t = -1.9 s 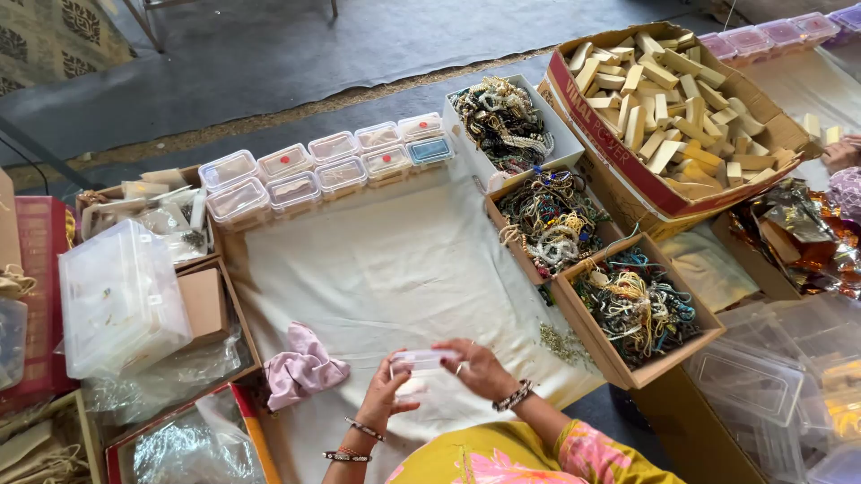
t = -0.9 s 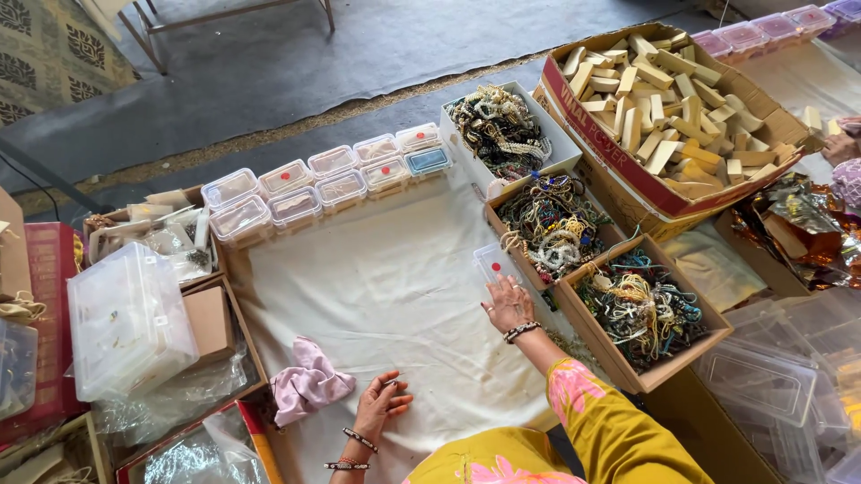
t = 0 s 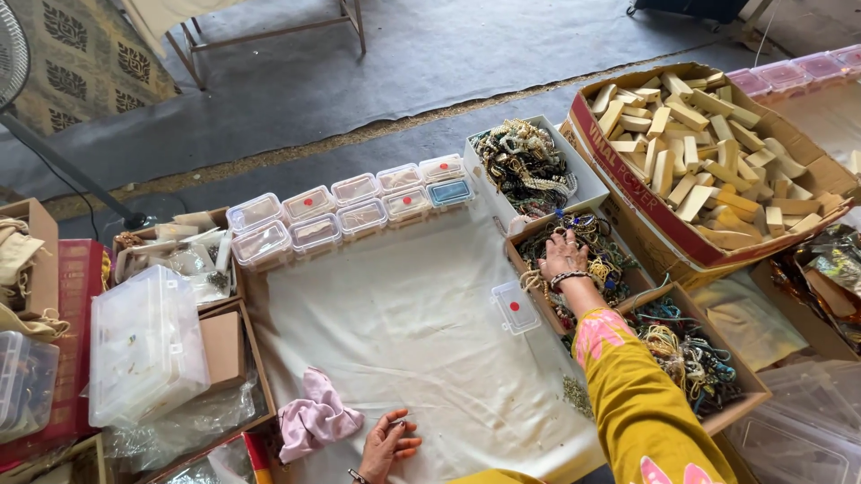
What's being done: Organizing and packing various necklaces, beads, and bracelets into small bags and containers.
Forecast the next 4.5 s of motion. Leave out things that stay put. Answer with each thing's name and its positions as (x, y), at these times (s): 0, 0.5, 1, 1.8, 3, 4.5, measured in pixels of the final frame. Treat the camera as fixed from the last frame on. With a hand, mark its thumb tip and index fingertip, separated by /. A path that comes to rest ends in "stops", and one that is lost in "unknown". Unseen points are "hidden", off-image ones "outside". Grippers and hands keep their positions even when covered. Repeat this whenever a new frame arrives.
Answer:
dark beaded necklace: hidden hidden hidden (617, 215) (405, 381) (405, 381)
pink cloth: (316, 417) (316, 417) (316, 417) (316, 417) (316, 417) (485, 381)
left hand: (401, 423)/(405, 411) (401, 421)/(405, 409) (400, 420)/(405, 410) (401, 421)/(406, 408) (376, 431)/(377, 422) (383, 452)/(384, 430)
right hand: (538, 262)/(549, 242) (569, 233)/(569, 229) (533, 262)/(544, 246) (665, 178)/(649, 177) (479, 415)/(474, 386) (469, 419)/(463, 390)

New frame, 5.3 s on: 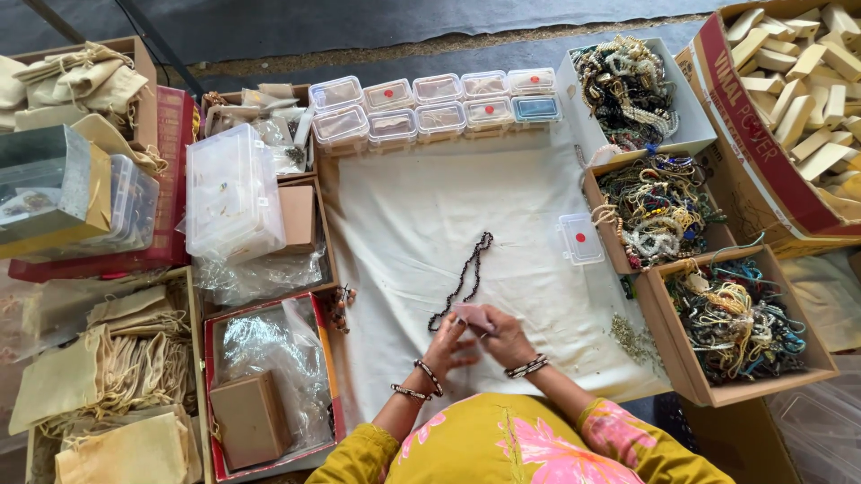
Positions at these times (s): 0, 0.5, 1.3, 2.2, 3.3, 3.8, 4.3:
dark beaded necklace: (465, 280) (465, 280) (486, 276) (491, 284) (481, 291) (480, 306) (479, 304)
pink cloth: (472, 317) (476, 326) (524, 271) (547, 266) (515, 289) (528, 279) (475, 290)
left hand: (463, 322)/(461, 309) (472, 321)/(469, 309) (456, 347)/(451, 311) (464, 344)/(457, 310) (484, 344)/(482, 316) (457, 359)/(461, 341) (463, 364)/(463, 331)
right hand: (469, 326)/(466, 312) (477, 316)/(469, 306) (536, 283)/(518, 267) (552, 285)/(541, 266) (528, 304)/(522, 291) (547, 293)/(534, 278) (496, 299)/(474, 288)

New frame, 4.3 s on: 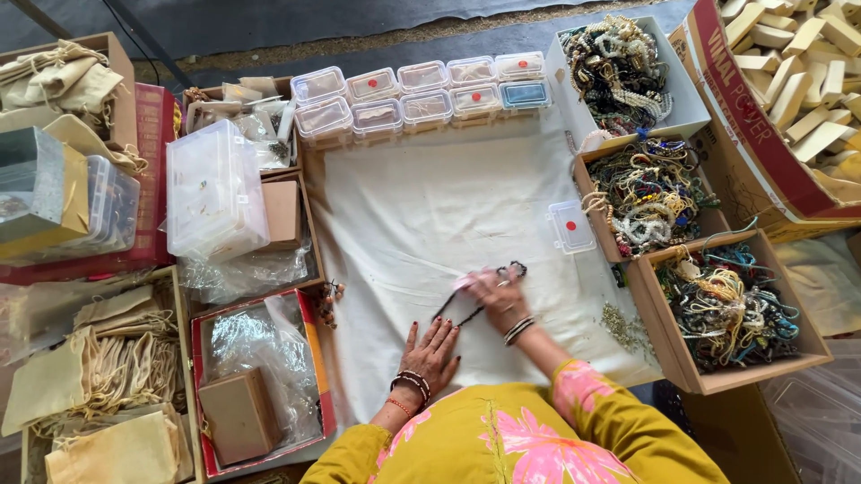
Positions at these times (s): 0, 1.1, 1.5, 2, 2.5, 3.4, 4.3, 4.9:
dark beaded necklace: (471, 298) (480, 301) (488, 301) (487, 300) (482, 307) (495, 294) (480, 307) (500, 300)
pink cloth: (468, 284) (472, 288) (518, 269) (481, 290) (518, 268) (454, 315) (525, 277) (574, 289)
left hand: (455, 359)/(454, 326) (454, 353)/(452, 323) (453, 351)/(453, 325) (455, 341)/(462, 317) (440, 338)/(445, 331) (440, 333)/(434, 331) (440, 332)/(433, 332) (465, 321)/(463, 322)
right hand: (488, 293)/(466, 283) (480, 296)/(471, 287) (539, 287)/(523, 270) (494, 306)/(475, 287) (534, 285)/(521, 268) (469, 333)/(447, 322) (543, 293)/(525, 277) (501, 322)/(505, 297)

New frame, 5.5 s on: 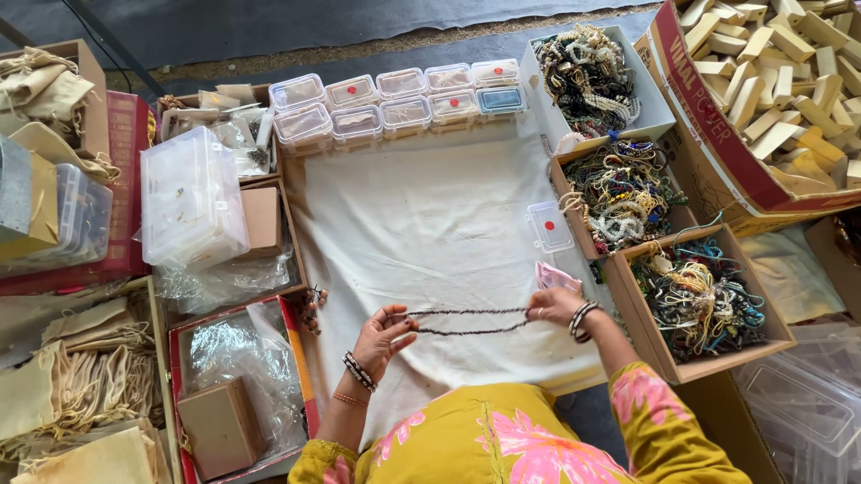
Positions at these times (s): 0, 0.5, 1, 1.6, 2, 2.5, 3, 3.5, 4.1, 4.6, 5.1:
dark beaded necklace: (467, 321) (474, 278) (474, 276) (472, 275) (470, 286) (473, 281) (481, 279) (473, 288) (474, 288) (473, 288) (485, 284)
pink cloth: (556, 281) (549, 281) (537, 279) (433, 308) (493, 260) (464, 281) (433, 304) (517, 253) (519, 258) (476, 279) (440, 311)
left hand: (406, 319)/(405, 311) (433, 332)/(436, 312) (453, 338)/(458, 312) (430, 324)/(430, 319) (431, 323)/(430, 312) (429, 320)/(425, 318) stops
right hand: (529, 314)/(529, 313) (547, 289)/(554, 271) (536, 298)/(538, 279) (441, 314)/(426, 304) (504, 269)/(489, 253) (481, 293)/(461, 281) (455, 312)/(434, 300) (528, 268)/(519, 249) (530, 271)/(514, 256) (494, 289)/(477, 274) (459, 315)/(442, 299)

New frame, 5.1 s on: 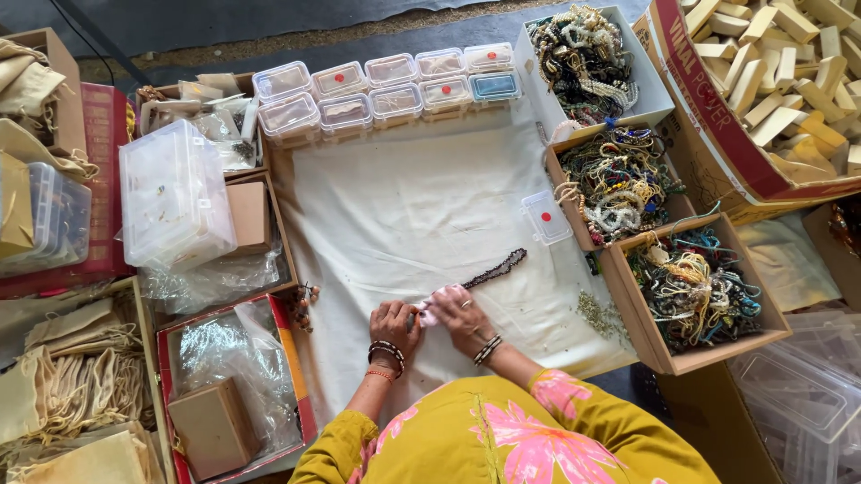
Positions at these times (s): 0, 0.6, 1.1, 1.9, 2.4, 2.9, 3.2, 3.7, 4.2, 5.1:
dark beaded necklace: (479, 280) (476, 284) (471, 291) (460, 285) (458, 282) (466, 283) (456, 293) (470, 288) (461, 295) (458, 280)
pink cloth: (433, 308) (540, 266) (558, 258) (535, 265) (461, 289) (441, 286) (483, 267) (437, 312) (470, 277) (508, 275)
left hand: (418, 315)/(413, 311) (416, 314)/(412, 311) (425, 315)/(424, 312) (417, 321)/(420, 310) (417, 318)/(414, 315) (416, 319)/(414, 316) (414, 319)/(412, 316) (413, 318)/(410, 315) (417, 314)/(413, 313) (403, 296)/(404, 291)
right hand: (453, 311)/(435, 295) (549, 280)/(543, 261) (522, 273)/(516, 268) (540, 269)/(538, 258) (475, 297)/(459, 285) (451, 291)/(439, 278) (490, 275)/(481, 262) (450, 311)/(434, 299) (479, 291)/(468, 272) (508, 295)/(504, 269)

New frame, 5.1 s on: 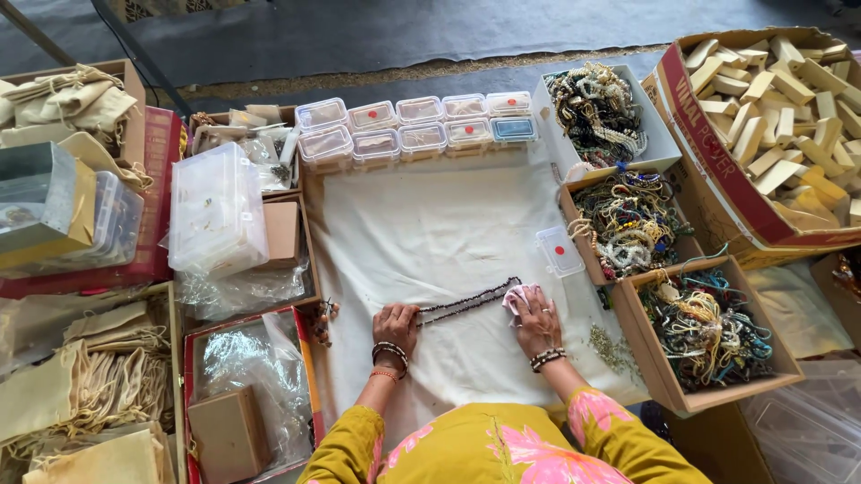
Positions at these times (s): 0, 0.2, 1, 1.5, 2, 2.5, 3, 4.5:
dark beaded necklace: (470, 301) (471, 300) (470, 284) (469, 286) (471, 283) (470, 288) (467, 285) (462, 293)
pink cloth: (518, 300) (515, 298) (510, 255) (459, 289) (451, 287) (503, 242) (469, 275) (456, 299)
left hand: (415, 313)/(416, 308) (422, 316)/(417, 307) (434, 345)/(431, 315) (437, 343)/(435, 322) (439, 343)/(436, 322) (436, 345)/(434, 325) (434, 344)/(432, 323) (430, 344)/(428, 332)
right hand: (517, 320)/(514, 294) (516, 313)/(513, 290) (505, 265)/(506, 252) (469, 303)/(451, 289) (464, 294)/(441, 285) (511, 259)/(494, 240) (486, 287)/(461, 276) (468, 308)/(450, 305)

